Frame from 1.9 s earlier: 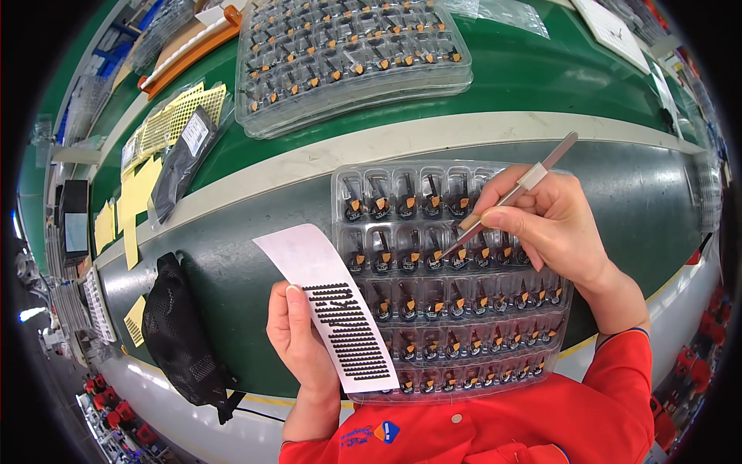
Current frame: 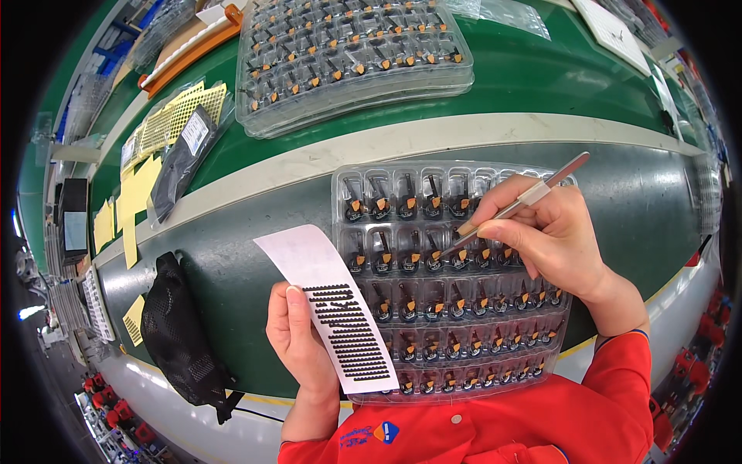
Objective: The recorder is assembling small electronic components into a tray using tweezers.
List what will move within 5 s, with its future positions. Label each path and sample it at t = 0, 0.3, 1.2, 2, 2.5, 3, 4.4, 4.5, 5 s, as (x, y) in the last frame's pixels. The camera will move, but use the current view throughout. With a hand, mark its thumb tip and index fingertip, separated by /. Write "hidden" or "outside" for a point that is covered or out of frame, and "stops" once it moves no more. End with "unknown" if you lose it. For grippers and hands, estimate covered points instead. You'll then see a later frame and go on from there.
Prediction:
metal tweezers: (517, 204) (519, 215) (523, 243) (523, 220) (528, 207) (572, 190) (534, 270) (534, 274) (531, 283)
white sheet of black adhesive dots: hidden (331, 304) (331, 307) (330, 307) (330, 309) (319, 304) (386, 323) (384, 321) (382, 327)

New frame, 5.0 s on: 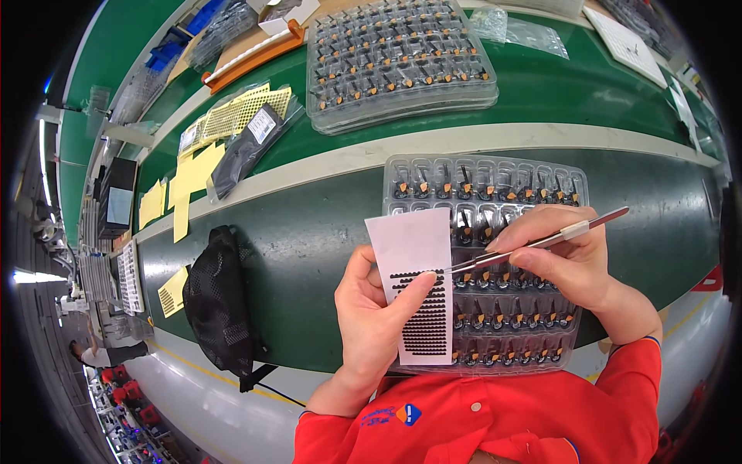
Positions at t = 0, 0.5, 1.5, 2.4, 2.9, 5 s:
metal tweezers: (539, 244) (536, 240) (552, 176) (537, 177) (536, 179) hidden
white sheet of black adhesive dots: (417, 287) (420, 285) (386, 278) (377, 271) (380, 272) hidden
left hand: (428, 275)/(403, 252) (429, 273)/(404, 251) (396, 274)/(365, 240) (382, 262)/(353, 230) (383, 262)/(355, 231) unknown
right hand: (517, 261)/(508, 247) (515, 255)/(504, 243) (548, 175)/(539, 183) (527, 185)/(526, 184) (525, 188)/(524, 187) unknown

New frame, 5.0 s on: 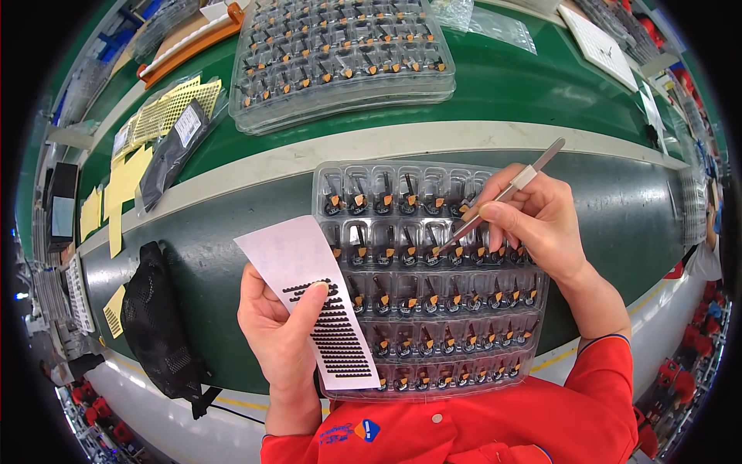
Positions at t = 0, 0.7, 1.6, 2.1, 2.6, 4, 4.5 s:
metal tweezers: hidden (508, 202) (532, 240) (520, 246) (533, 233) (544, 219) (517, 279)
white sheet of black adhesive dots: hidden (315, 300) (313, 307) (310, 309) (305, 310) (349, 316) (379, 318)

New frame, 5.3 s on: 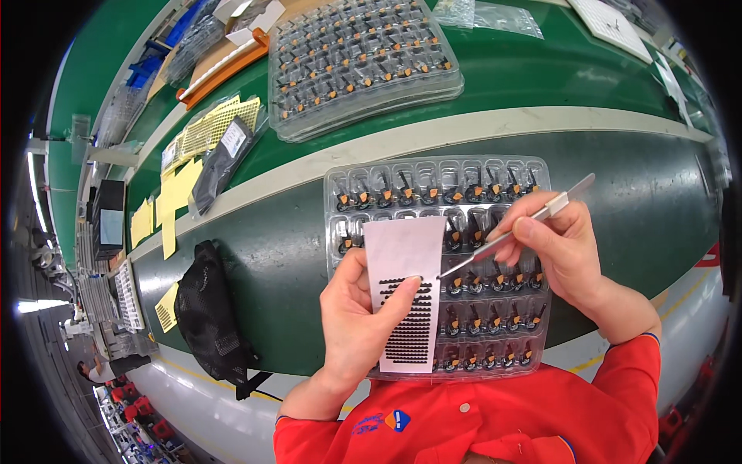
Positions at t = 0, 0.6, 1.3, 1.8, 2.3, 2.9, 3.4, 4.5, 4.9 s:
metal tweezers: (518, 227) (528, 189) (518, 191) (518, 191) (518, 191) (520, 195) hidden (520, 273) (535, 241)
white sheet of black adhesive dots: (406, 292) (349, 276) (349, 268) (349, 270) (349, 271) (349, 272) (350, 272) (350, 275) (350, 279)
left hand: (410, 279)/(392, 253) (349, 266)/(322, 237) stops
right hand: (518, 221)/(509, 222) (518, 196)/(518, 189) (509, 196)/(506, 190) unknown

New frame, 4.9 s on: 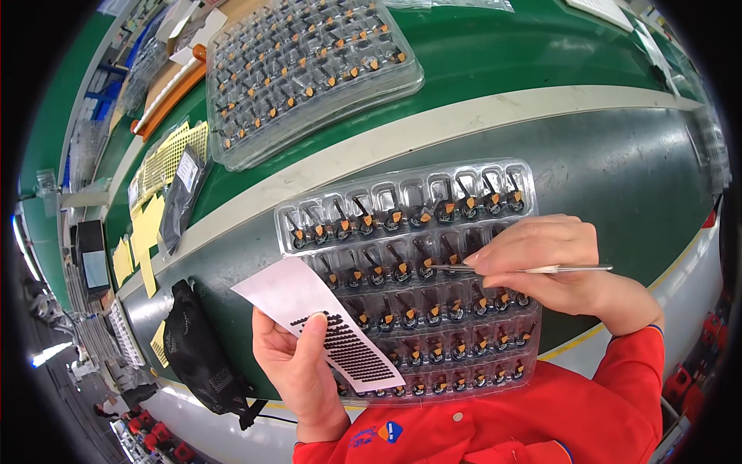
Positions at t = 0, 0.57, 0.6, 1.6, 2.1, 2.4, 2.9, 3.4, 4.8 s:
metal tweezers: (522, 269) (520, 268) (519, 268) (511, 228) (515, 232) (510, 224) (503, 215) (524, 183) (525, 200)
small black component with orange tab: (427, 269) (427, 269) (427, 269) (427, 269) (427, 269) (427, 269) (423, 266) (437, 238) (432, 246)
right hand: (493, 282)/(491, 267) (489, 280)/(488, 266) (488, 281)/(486, 266) (496, 240)/(486, 224) (497, 243)/(489, 227) (492, 240)/(485, 225) (489, 224)/(483, 218) (526, 173)/(513, 178) (529, 192)/(512, 191)

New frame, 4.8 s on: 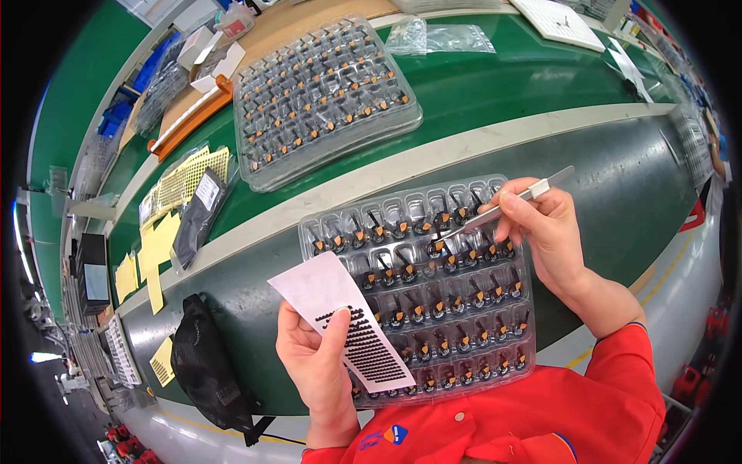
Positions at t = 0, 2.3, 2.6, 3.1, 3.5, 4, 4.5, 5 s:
metal tweezers: (507, 204) (502, 227) (499, 233) (521, 206) (533, 196) (529, 226) (523, 224) (507, 257)
white sheet of black adhesive dots: (344, 320) (341, 317) (340, 318) (343, 320) (345, 316) (316, 302) (374, 315) (411, 312)
clear plastic tray of components: (422, 292) (422, 292) (422, 292) (422, 292) (422, 289) (402, 294) stops
small black component with orange tab: (435, 248) (430, 267) (429, 268) (429, 268) (429, 268) (415, 271) (419, 268) hidden
left hand: (344, 311)/(316, 286) (343, 312)/(312, 285) (341, 312)/(313, 286) (343, 311)/(315, 282) (342, 305)/(315, 276) (315, 289)/(292, 264) (364, 315)/(341, 280) (405, 304)/(395, 283)
right hand: (509, 197)/(496, 199) (485, 233)/(481, 230) (485, 242)/(480, 236) (516, 207)/(506, 201) (550, 181)/(531, 189) (540, 212)/(523, 220) (532, 218)/(515, 217) (494, 274)/(483, 261)

